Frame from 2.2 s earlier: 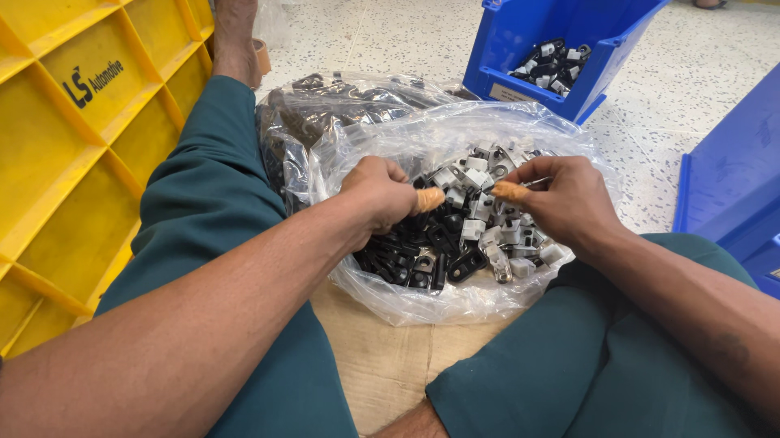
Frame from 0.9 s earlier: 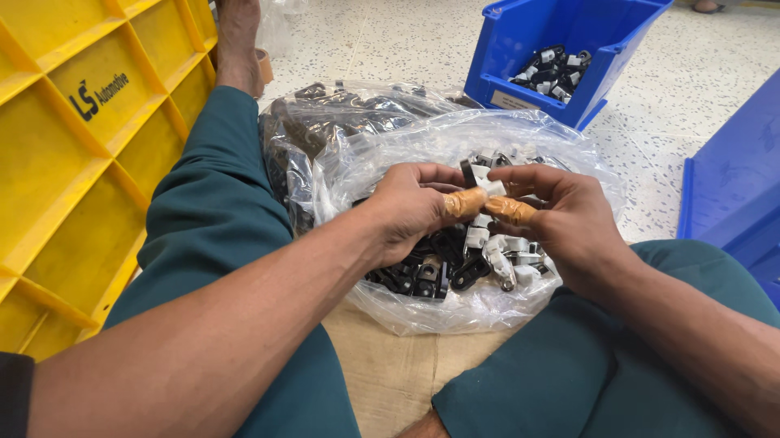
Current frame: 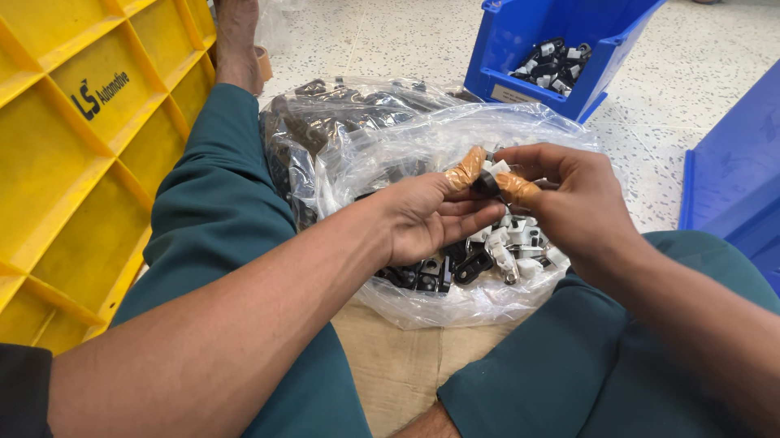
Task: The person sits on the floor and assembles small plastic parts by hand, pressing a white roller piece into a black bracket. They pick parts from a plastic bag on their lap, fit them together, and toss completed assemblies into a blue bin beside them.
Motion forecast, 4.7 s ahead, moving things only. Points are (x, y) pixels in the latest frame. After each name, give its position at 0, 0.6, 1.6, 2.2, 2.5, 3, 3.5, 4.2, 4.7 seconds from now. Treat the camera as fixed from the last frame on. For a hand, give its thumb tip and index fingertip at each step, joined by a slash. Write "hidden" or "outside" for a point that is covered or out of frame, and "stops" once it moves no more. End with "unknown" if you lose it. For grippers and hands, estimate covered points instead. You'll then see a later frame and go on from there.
white roller piece with metal tab: (497, 170) (495, 156) (505, 184) (522, 189) (523, 179) (519, 191) (476, 178) (509, 181) (511, 172)
black plastic bracket: (485, 185) (489, 183) (503, 207) (513, 210) (516, 200) (512, 211) hidden hidden (499, 182)
left hand: (474, 176)/(489, 189) (481, 169)/(490, 151) (493, 173)/(505, 177) (499, 172)/(510, 178) (497, 161)/(516, 171) (510, 171)/(516, 182) (497, 194)/(496, 186) (516, 207)/(531, 198) (527, 196)/(527, 172)
right hand: (505, 181)/(498, 160) (517, 181)/(507, 177) (523, 174)/(509, 167) (525, 162)/(500, 164) (531, 133)/(504, 142) (525, 147)/(501, 169) (531, 177)/(510, 191) (527, 171)/(513, 173) (539, 164)/(513, 162)

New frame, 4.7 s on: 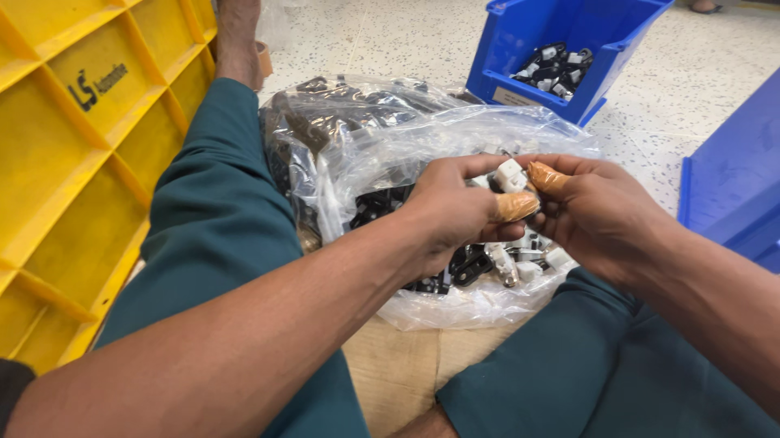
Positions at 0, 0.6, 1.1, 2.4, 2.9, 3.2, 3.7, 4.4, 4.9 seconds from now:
white roller piece with metal tab: (509, 175) (495, 178) (514, 115) hidden hidden hidden hidden hidden hidden
black plastic bracket: (497, 185) (481, 189) hidden hidden hidden hidden hidden hidden hidden
white roller piece with metal tab: hidden hidden hidden (543, 153) (511, 181) (487, 199) (488, 190) (503, 215) (489, 190)
black plastic bracket: hidden hidden hidden (448, 198) (455, 205) (467, 208) (462, 184) (499, 186) (478, 208)
left hand: (525, 199)/(526, 175) (508, 199)/(508, 176) (465, 193)/(459, 158) (450, 203)/(442, 193) (452, 200)/(449, 199) (455, 206)/(457, 203) (468, 203)/(476, 196) (471, 200)/(484, 175) (473, 189)/(483, 204)
right hand: (538, 167)/(512, 165) (530, 187)/(511, 192) (558, 103)/(540, 120) (573, 155)/(549, 143) (508, 192)/(507, 167) (484, 220)/(477, 189) (499, 212)/(495, 185) (501, 194)/(481, 197) (494, 201)/(492, 181)

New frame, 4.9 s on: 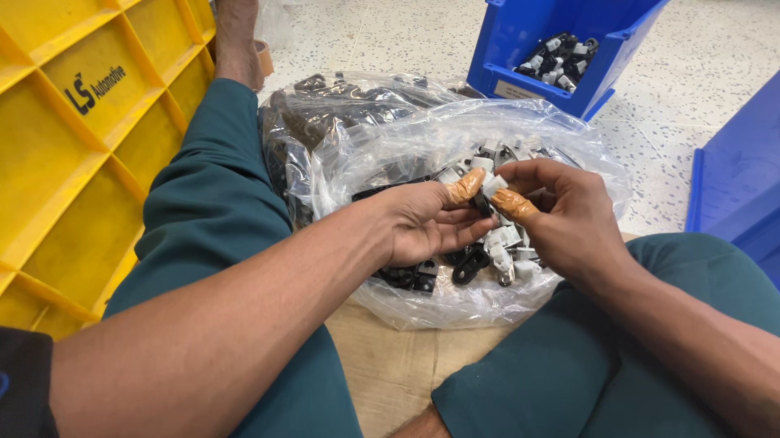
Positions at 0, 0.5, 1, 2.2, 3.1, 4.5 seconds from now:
white roller piece with metal tab: (494, 185) (500, 186) (484, 180) (527, 200) (535, 206) (487, 200)
black plastic bracket: (483, 203) (490, 215) (478, 206) (519, 218) (526, 228) hidden
left hand: (478, 183)/(488, 198) (481, 197)/(483, 187) (467, 188)/(480, 170) (506, 181)/(517, 185) (516, 188)/(525, 199) (492, 212)/(508, 211)
right hand: (498, 196)/(497, 175) (510, 201)/(505, 185) (511, 208)/(498, 205) (533, 191)/(524, 173) (522, 168)/(491, 174) (515, 212)/(498, 208)

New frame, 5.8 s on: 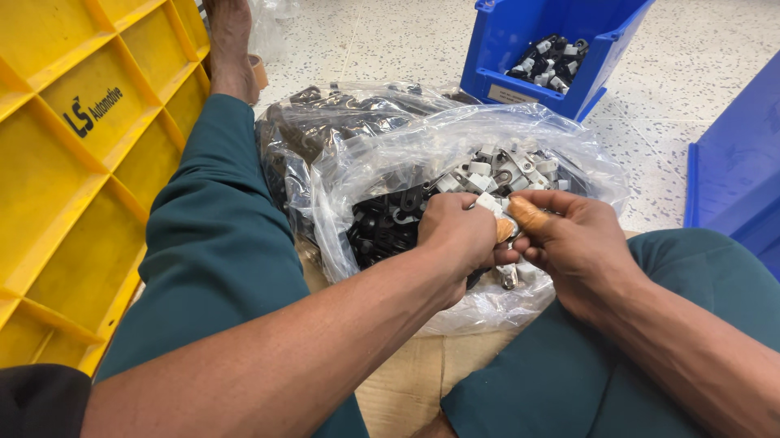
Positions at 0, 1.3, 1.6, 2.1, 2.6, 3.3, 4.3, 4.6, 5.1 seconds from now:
white roller piece with metal tab: (490, 206) (497, 207) outside hidden hidden hidden hidden hidden hidden
black plastic bracket: hidden (483, 214) outside hidden hidden hidden hidden hidden hidden
white roller piece with metal tab: hidden hidden hidden hidden (500, 214) (501, 204) (496, 182) (500, 204) (502, 167)
black plastic bracket: hidden hidden hidden hidden hidden (454, 214) (475, 163) (499, 178) (495, 196)
left hand: (486, 220)/(507, 215) (502, 232)/(499, 219) (426, 198)/(403, 182) (414, 208)/(404, 194) (417, 211)/(425, 196) (439, 207)/(444, 204) (473, 191)/(481, 181) (457, 183)/(483, 162) (485, 183)/(493, 184)
right hand: (519, 204)/(510, 204) (528, 203)/(506, 197) (615, 50)/(603, 55) (490, 234)/(498, 217) (491, 227)/(496, 210) (492, 221)/(498, 198) (507, 195)/(496, 178) (510, 191)/(488, 194) (510, 179)/(501, 162)

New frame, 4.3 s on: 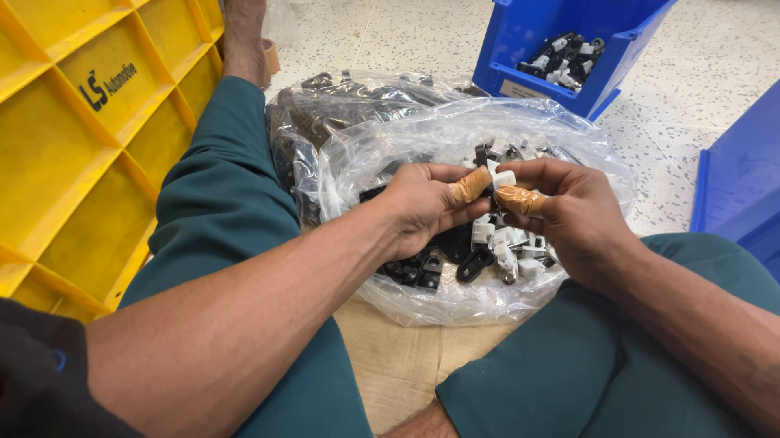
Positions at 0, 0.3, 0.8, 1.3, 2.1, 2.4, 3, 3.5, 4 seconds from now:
white roller piece with metal tab: (502, 180) (505, 202) (509, 165) (508, 169) (519, 214) (527, 202) (545, 212) (550, 209) (520, 175)
black plastic bracket: (483, 159) (505, 175) (500, 193) (500, 199) (516, 234) (524, 224) (536, 231) (538, 229) (505, 188)
left hand: (479, 187)/(488, 178) (463, 179)/(490, 159) (491, 180)/(499, 182) (493, 183)/(498, 167) (506, 196)/(521, 199) (508, 190)/(525, 193) (520, 188)/(530, 199) (533, 185)/(545, 196) (509, 159)/(517, 189)
right hand: (513, 194)/(502, 176) (516, 189)/(493, 192) (517, 177)/(509, 160) (528, 195)/(518, 190) (533, 189)/(519, 190) (549, 178)/(525, 183) (551, 181)/(520, 181) (541, 166)/(513, 170) (550, 182)/(528, 187)

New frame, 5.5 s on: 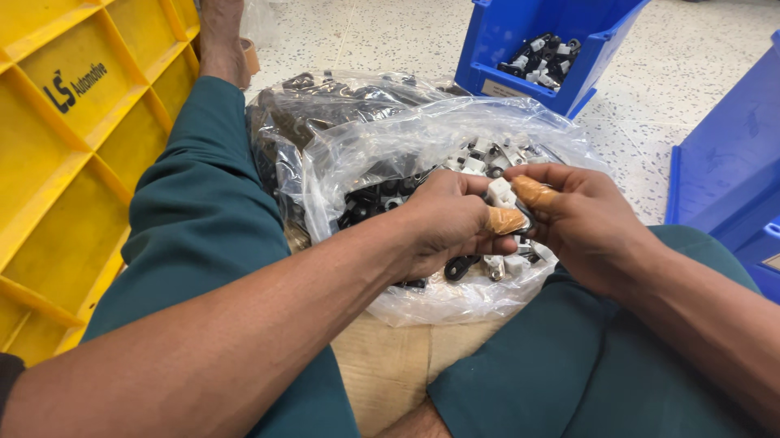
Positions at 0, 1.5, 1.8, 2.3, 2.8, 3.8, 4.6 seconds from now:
white roller piece with metal tab: (501, 193) outside hidden hidden hidden hidden hidden
black plastic bracket: (524, 221) (585, 5) hidden hidden hidden hidden hidden
white roller piece with metal tab: hidden (492, 255) (492, 255) (485, 252) (495, 223) (489, 183) (503, 174)
black plastic bracket: hidden hidden hidden hidden (447, 206) (467, 164) (495, 191)
left hand: (516, 214)/(523, 208) (433, 194)/(431, 173) (434, 226)/(441, 207) (459, 235)/(441, 209) (431, 206)/(444, 197) (466, 191)/(477, 183) (488, 177)/(501, 186)
right hand: (518, 182)/(503, 180) (635, 17)/(586, 64) (508, 207)/(491, 194) (484, 243)/(485, 229) (492, 235)/(498, 205) (497, 197)/(490, 175) (509, 184)/(507, 166)

